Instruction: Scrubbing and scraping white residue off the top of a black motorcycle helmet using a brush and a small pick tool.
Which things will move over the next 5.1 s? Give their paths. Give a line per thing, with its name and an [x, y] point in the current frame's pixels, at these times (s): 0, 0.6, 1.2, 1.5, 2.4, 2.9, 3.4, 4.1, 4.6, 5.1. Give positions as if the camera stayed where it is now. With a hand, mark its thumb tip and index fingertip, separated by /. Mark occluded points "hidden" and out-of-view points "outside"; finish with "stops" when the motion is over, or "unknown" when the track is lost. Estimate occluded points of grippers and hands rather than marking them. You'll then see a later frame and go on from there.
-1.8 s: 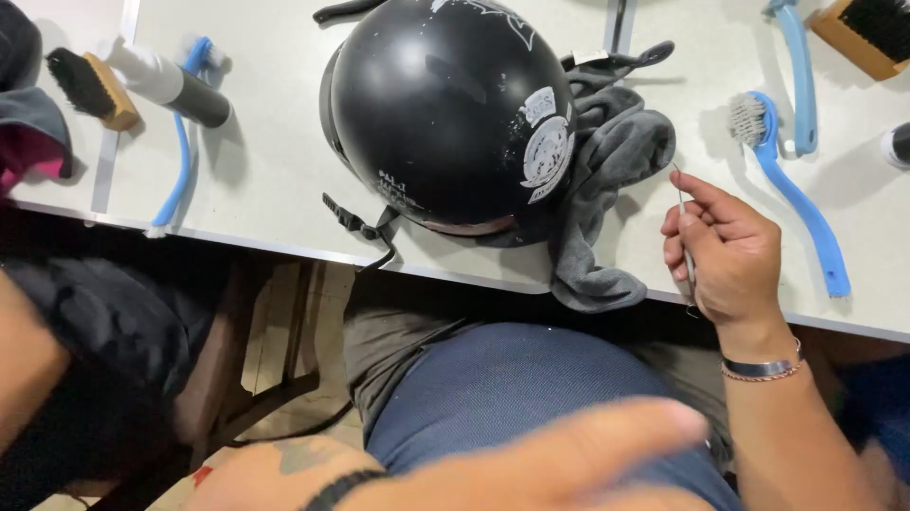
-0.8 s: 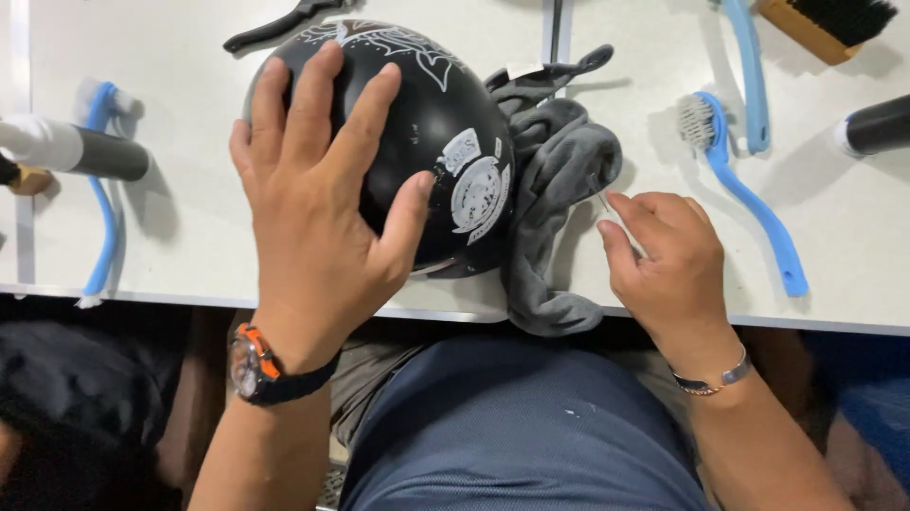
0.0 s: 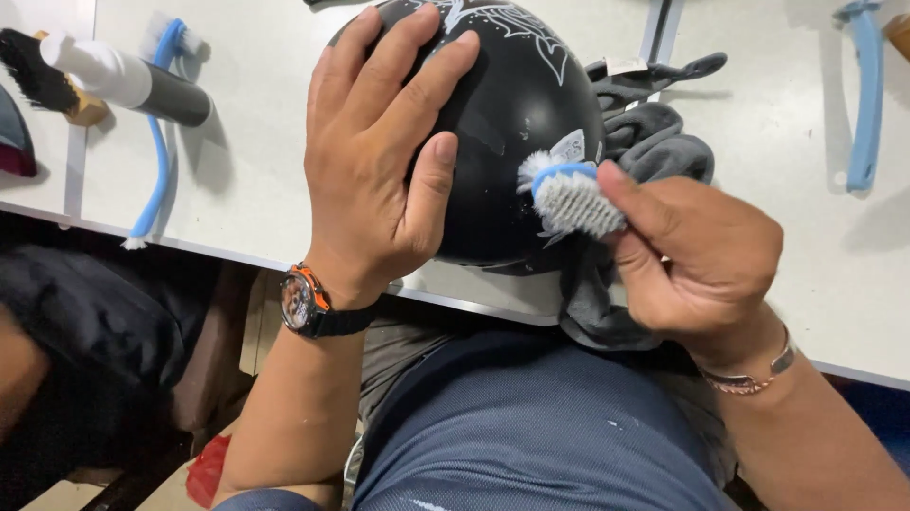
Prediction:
blue scrub brush with white bristles: [604, 199] [605, 215] [584, 224] [579, 229] [755, 125] [737, 201] stops
thin metal pick tool: hidden hidden hidden hidden [697, 270] [697, 270] [660, 258] [569, 190] [582, 186] [580, 193]
right hand: [608, 219]/[608, 184] [619, 215]/[605, 186] [625, 211]/[608, 186] [605, 218]/[594, 193] [724, 119]/[755, 58] [725, 232]/[744, 202] [658, 263]/[671, 240] [627, 215]/[585, 208] [640, 210]/[595, 208] [648, 216]/[591, 207]

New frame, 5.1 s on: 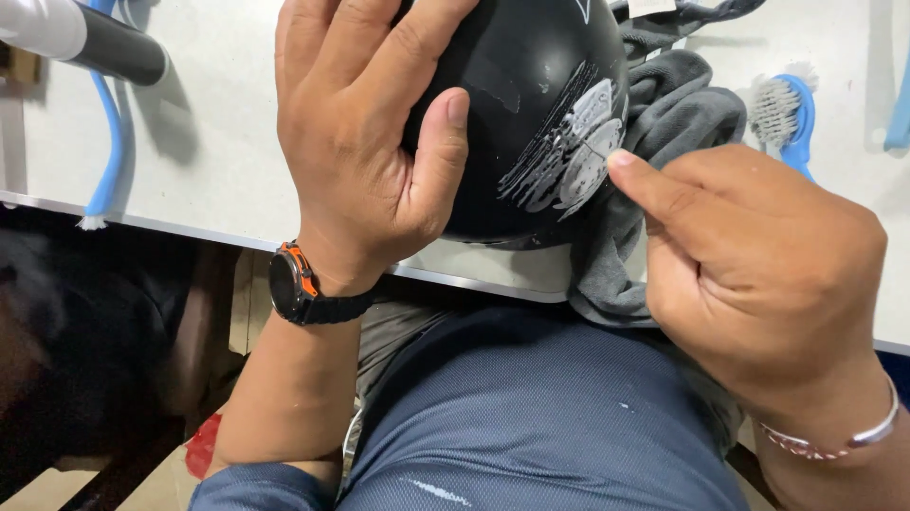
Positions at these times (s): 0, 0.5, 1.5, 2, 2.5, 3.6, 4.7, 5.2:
thin metal pick tool: [599, 155] [601, 155] [573, 193] [578, 190] [612, 159] [614, 153] stops
left hand: [451, 85]/outside [454, 84]/outside [454, 86]/outside [453, 87]/[466, 1] [454, 88]/outside [460, 90]/outside [457, 91]/outside [455, 93]/outside
right hand: [677, 180]/[612, 171] [665, 172]/[617, 179] [651, 206]/[592, 208] [658, 209]/[598, 200] [673, 182]/[623, 173] [675, 191]/[627, 173] [668, 191]/[617, 175] [668, 187]/[623, 179]

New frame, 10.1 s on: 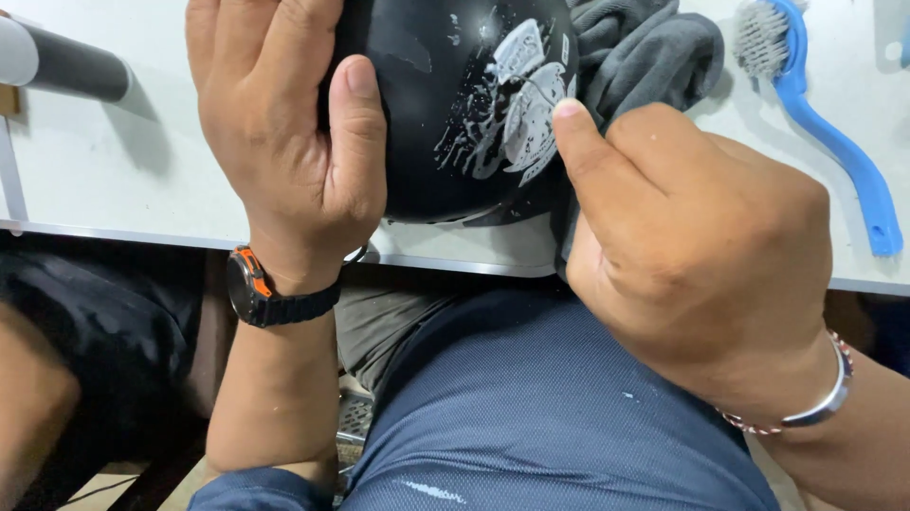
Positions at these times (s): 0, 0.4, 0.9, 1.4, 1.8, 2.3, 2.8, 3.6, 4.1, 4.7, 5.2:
thin metal pick tool: [546, 97] [547, 106] [549, 105] [539, 99] [546, 110] [541, 89] [544, 89] [548, 103] [542, 97] [543, 89] [537, 77]
right hand: [628, 140]/[564, 125] [624, 150]/[565, 132] [637, 147]/[570, 135] [616, 139]/[560, 127] [629, 151]/[569, 133] [614, 122]/[560, 118] [628, 128]/[570, 120] [625, 144]/[570, 133] [622, 131]/[566, 122] [608, 128]/[566, 122] [612, 129]/[563, 111]

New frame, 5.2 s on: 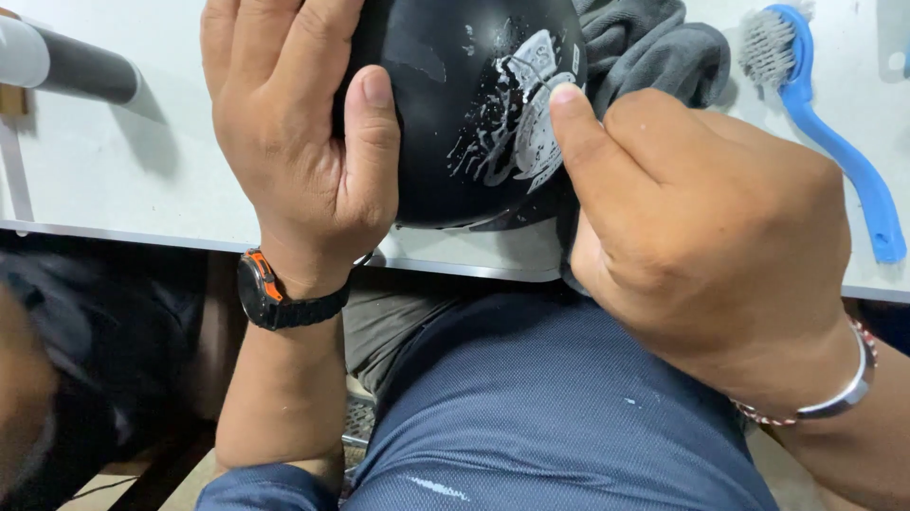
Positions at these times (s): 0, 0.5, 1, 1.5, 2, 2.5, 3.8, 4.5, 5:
thin metal pick tool: [543, 82] [551, 99] [562, 124] [565, 117] [565, 112] [560, 106] stops
right hand: [618, 135]/[569, 117] [626, 136]/[578, 134] [645, 156]/[583, 150] [650, 163]/[591, 144] [646, 151]/[587, 142] [642, 150]/[586, 136] [649, 161]/[583, 134] [632, 151]/[583, 136] [635, 147]/[583, 135]

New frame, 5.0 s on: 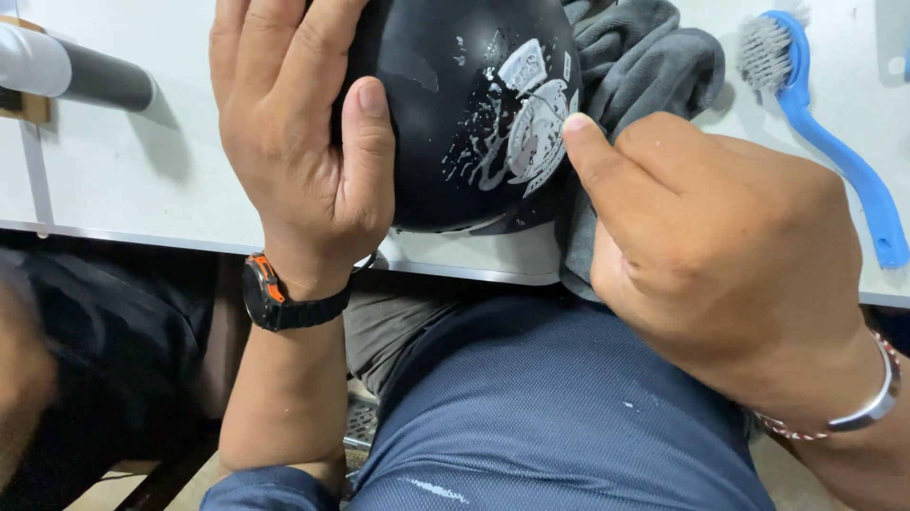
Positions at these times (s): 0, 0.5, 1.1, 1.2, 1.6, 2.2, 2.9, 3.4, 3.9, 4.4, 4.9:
thin metal pick tool: [555, 114] [562, 107] [557, 112] [551, 96] [556, 101] [558, 109] [551, 94] [547, 95] [545, 106] stops
right hand: [631, 151]/[580, 139] [636, 153]/[578, 132] [623, 145]/[576, 138] [627, 139]/[576, 130] [619, 138]/[577, 134] [639, 156]/[579, 130] [622, 138]/[572, 119] [630, 146]/[570, 118] [624, 152]/[567, 124] stops

